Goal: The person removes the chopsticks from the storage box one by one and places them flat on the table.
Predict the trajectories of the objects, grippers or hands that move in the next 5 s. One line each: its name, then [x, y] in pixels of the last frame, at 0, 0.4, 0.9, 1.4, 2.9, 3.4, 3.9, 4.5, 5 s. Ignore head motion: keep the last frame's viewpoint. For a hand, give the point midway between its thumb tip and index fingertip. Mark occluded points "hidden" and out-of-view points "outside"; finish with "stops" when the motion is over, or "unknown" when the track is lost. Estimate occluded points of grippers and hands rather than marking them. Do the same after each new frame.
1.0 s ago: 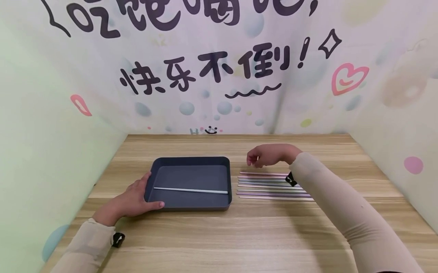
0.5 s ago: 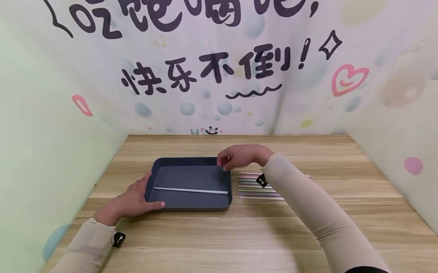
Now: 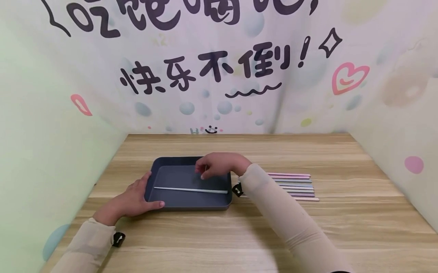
pale green chopstick: [191, 190] [191, 190] [191, 190] [191, 187] [188, 178] [188, 166] [212, 157] [256, 164] [277, 166]
right hand: [199, 176] [188, 181] [185, 189] [187, 188] [183, 177] [185, 165] [208, 155] [253, 164] [273, 166]

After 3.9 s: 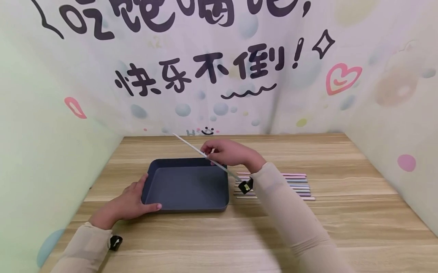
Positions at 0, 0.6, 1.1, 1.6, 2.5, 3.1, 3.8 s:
pale green chopstick: [208, 158] [252, 164] [273, 166] [269, 169] stops
right hand: [204, 156] [249, 165] [269, 166] stops

